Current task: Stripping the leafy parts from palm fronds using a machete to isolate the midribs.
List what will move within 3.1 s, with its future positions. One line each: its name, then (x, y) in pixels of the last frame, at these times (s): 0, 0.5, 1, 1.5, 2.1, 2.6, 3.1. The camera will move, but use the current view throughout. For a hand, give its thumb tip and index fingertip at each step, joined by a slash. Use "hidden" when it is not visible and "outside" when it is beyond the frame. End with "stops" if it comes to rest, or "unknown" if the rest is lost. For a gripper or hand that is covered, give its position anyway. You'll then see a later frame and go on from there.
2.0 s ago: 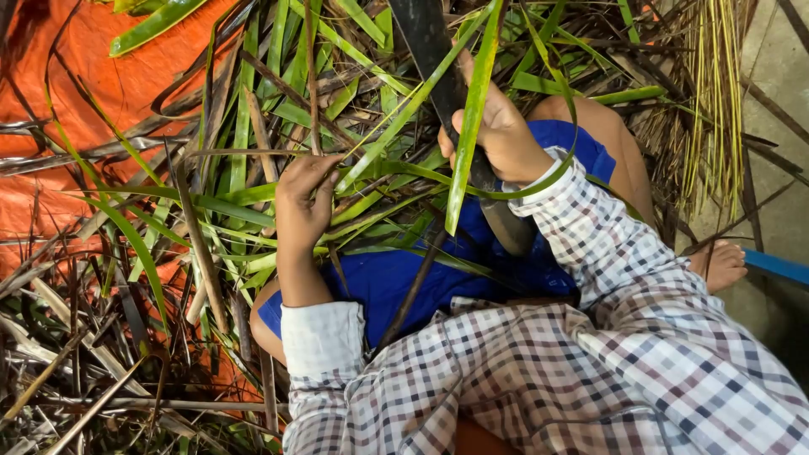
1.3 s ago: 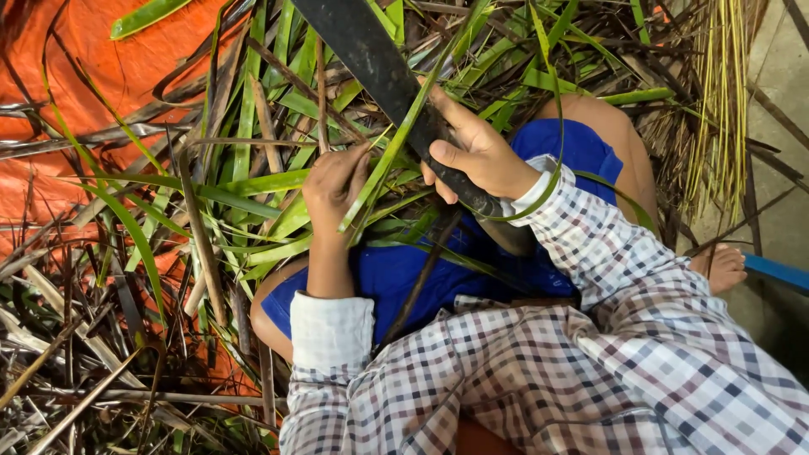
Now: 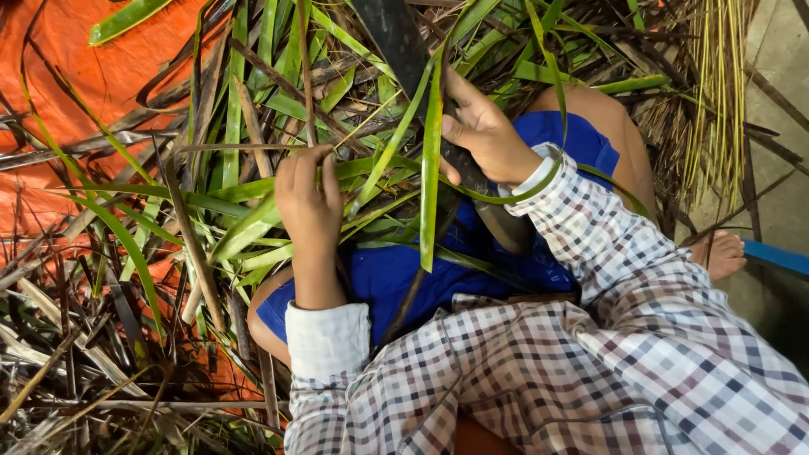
black machete: (421, 86) (353, 104) (409, 86) (418, 83) (430, 78) (468, 63) (500, 48)
palm leaflet with thin midrib: (402, 91) (417, 100) (396, 104) (402, 96) (405, 96) (401, 95) (380, 185)
left hand: (328, 157)/(328, 150) (351, 156)/(356, 146) (337, 163)/(343, 155) (330, 162)/(336, 154) (316, 167)/(327, 164) (285, 173)/(298, 164) (275, 272)/(283, 259)
right hand: (438, 125)/(428, 55) (407, 161)/(391, 93) (431, 133)/(414, 78) (438, 130)/(429, 60) (449, 125)/(442, 46) (476, 93)/(478, 20) (510, 63)/outside

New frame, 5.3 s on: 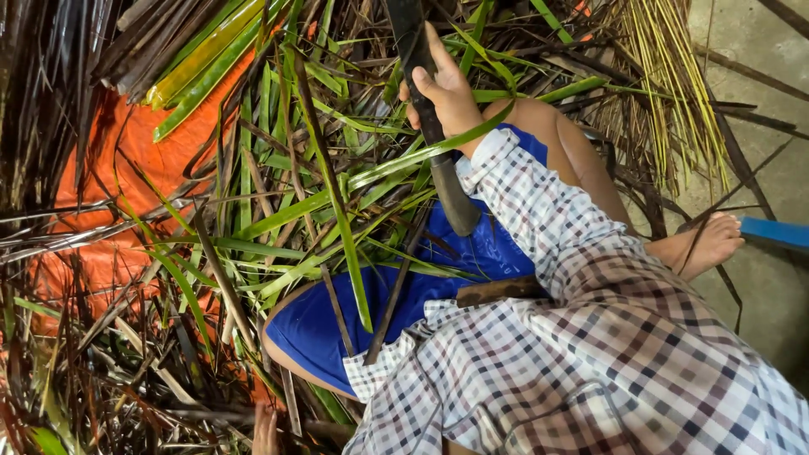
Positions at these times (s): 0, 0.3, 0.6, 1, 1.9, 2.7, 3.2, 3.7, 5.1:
black machete: (420, 78) (409, 88) (299, 155) (232, 232) (258, 206) (279, 178) (267, 189) (285, 177) (310, 154)
palm leaflet with thin midrib: hidden hidden (324, 212) (361, 160) (353, 170) (349, 169) (355, 170) (357, 172) (355, 215)
right hand: (413, 72)/(425, 22) (401, 94)/(421, 29) (364, 212)/(337, 130) (358, 258)/(310, 211) (372, 250)/(326, 192) (378, 234)/(340, 179) (375, 241)/(336, 186) (382, 233)/(344, 178) (389, 212)/(358, 154)

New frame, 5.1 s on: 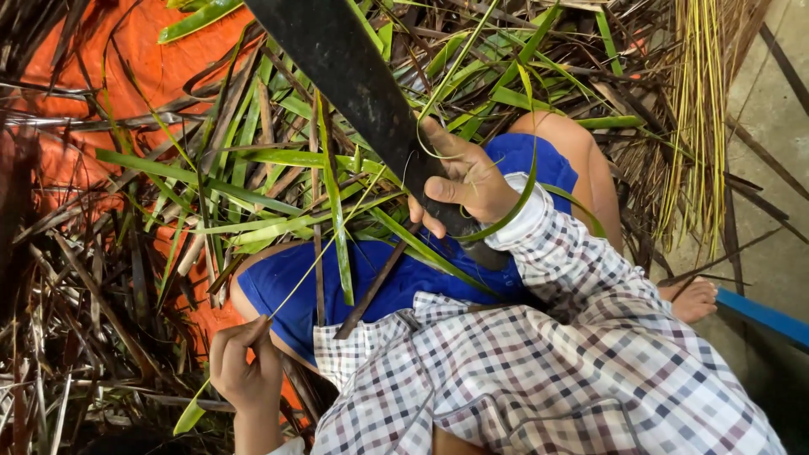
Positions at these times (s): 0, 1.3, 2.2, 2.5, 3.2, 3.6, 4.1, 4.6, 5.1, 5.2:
black machete: (368, 104) (377, 79) (496, 68) (521, 60) (347, 79) (260, 160) (260, 164) (271, 152) (382, 87) (385, 81)
palm leaflet with thin midrib: (373, 183) (334, 215) (314, 206) (320, 200) (340, 96) (416, 105) (422, 119) (419, 135) (411, 145) (418, 143)
left hand: (268, 319)/(264, 323) (193, 370)/(197, 385) (160, 331)/(158, 330) (172, 298)/(171, 300) (314, 174)/(319, 166) (333, 191)/(349, 187) (338, 199)/(352, 190) (343, 210)/(354, 200) (331, 225)/(339, 218) (328, 227)/(335, 220)
right hand: (429, 189)/(419, 119) (432, 170)/(411, 117) (496, 109)/(519, 29) (517, 101)/(552, 19) (418, 178)/(423, 84) (394, 216)/(368, 158) (399, 221)/(371, 168) (409, 221)/(382, 164) (443, 177)/(434, 114) (445, 176)/(438, 113)

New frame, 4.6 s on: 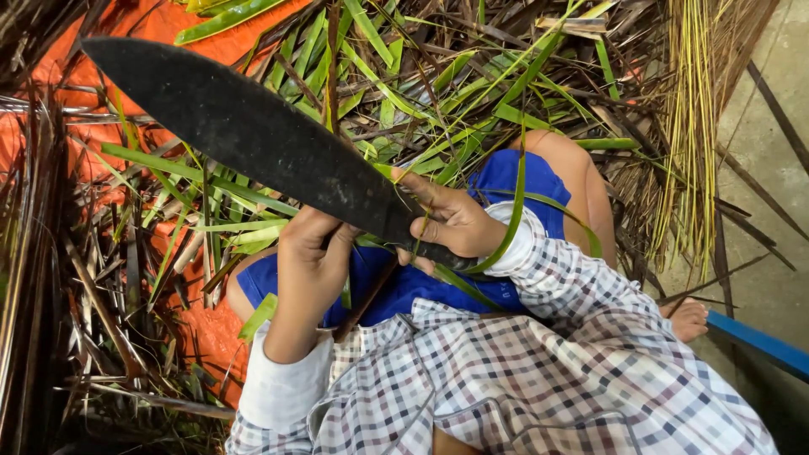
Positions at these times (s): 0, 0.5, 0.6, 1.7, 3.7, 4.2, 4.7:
black machete: (288, 154) (397, 100) (400, 95) (408, 77) (444, 63) (487, 72) (556, 69)
palm leaflet with thin midrib: (430, 147) (422, 156) (429, 154) (375, 184) hidden hidden hidden
left hand: (352, 215)/(363, 206) (340, 228)/(349, 222) (337, 230)/(344, 223) (267, 299)/(272, 289) unknown
right hand: (416, 229)/(393, 172) (450, 189)/(445, 128) (452, 187)/(449, 127) (457, 173)/(454, 112) (470, 143)/(472, 83) (492, 124)/(507, 58) (555, 99)/(593, 30)

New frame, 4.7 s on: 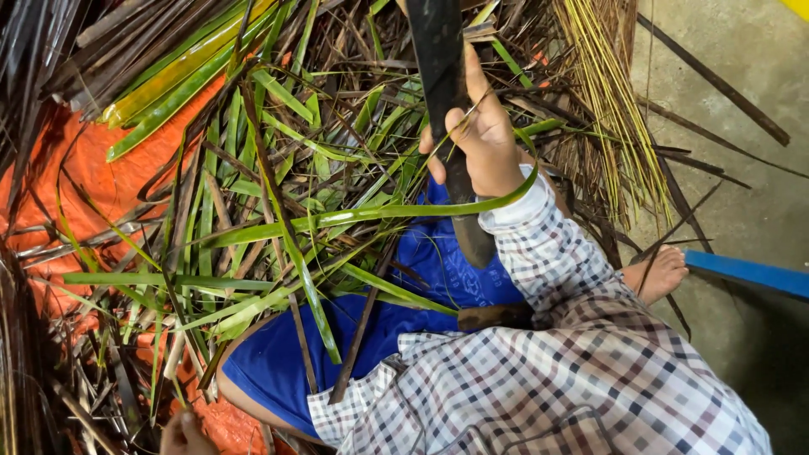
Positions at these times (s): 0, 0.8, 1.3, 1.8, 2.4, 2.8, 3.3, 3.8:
black machete: (445, 91) (325, 128) (314, 145) (274, 182) (204, 260) (263, 190) (343, 147) (261, 199)
palm leaflet with thin midrib: hidden (297, 145) (382, 159) (382, 190) (359, 172) (350, 199) (305, 252) (249, 319)
left hand: (184, 414)/(188, 410) (209, 316)/(204, 311) (279, 290)/(287, 272) (311, 259)/(309, 244) (306, 279)/(325, 286) (301, 294)/(315, 282) (248, 361)/(250, 351) (174, 441)/(189, 406)
right hand: (452, 119)/(466, 47) (389, 203)/(374, 188) (380, 210)/(348, 170) (374, 236)/(344, 199) (359, 280)/(318, 230) (379, 248)/(346, 216) (372, 186)/(357, 186) (344, 246)/(345, 250)

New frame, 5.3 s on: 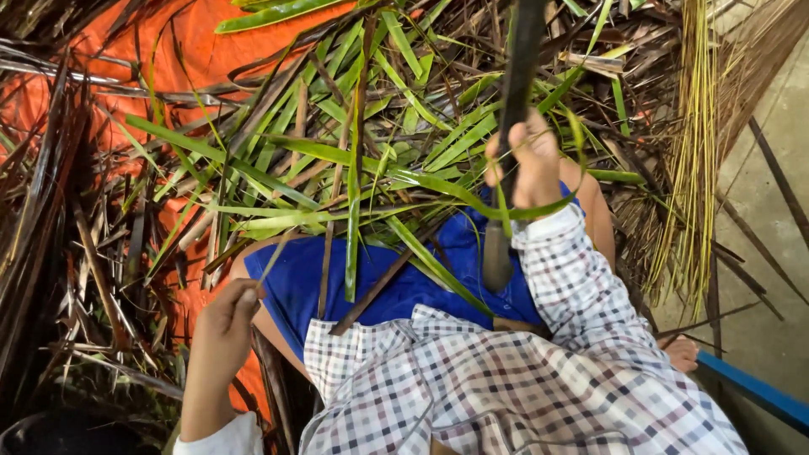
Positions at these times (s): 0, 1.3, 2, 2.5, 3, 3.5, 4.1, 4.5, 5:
black machete: (514, 107) (316, 170) (310, 178) (384, 121) (345, 136) (427, 123) (383, 127) (437, 120) (327, 166)
palm leaflet with thin midrib: (272, 263) (424, 177) (406, 202) (381, 202) (379, 211) (379, 211) (384, 225) (374, 229) (365, 243)
left hand: (252, 290)/(270, 298) (382, 234)/(387, 237) (377, 217)/(374, 255) (358, 226)/(362, 224) (369, 218)/(374, 216) (352, 232)/(356, 227) (359, 239)/(365, 237) (344, 249)/(347, 249) (356, 245)/(365, 243)
right hand: (512, 130)/(504, 115) (429, 249)/(409, 196) (422, 249)/(403, 192) (451, 218)/(450, 147) (438, 239)/(431, 168) (464, 208)/(463, 138) (457, 230)/(449, 165) (479, 208)/(478, 139) (438, 253)/(418, 193)

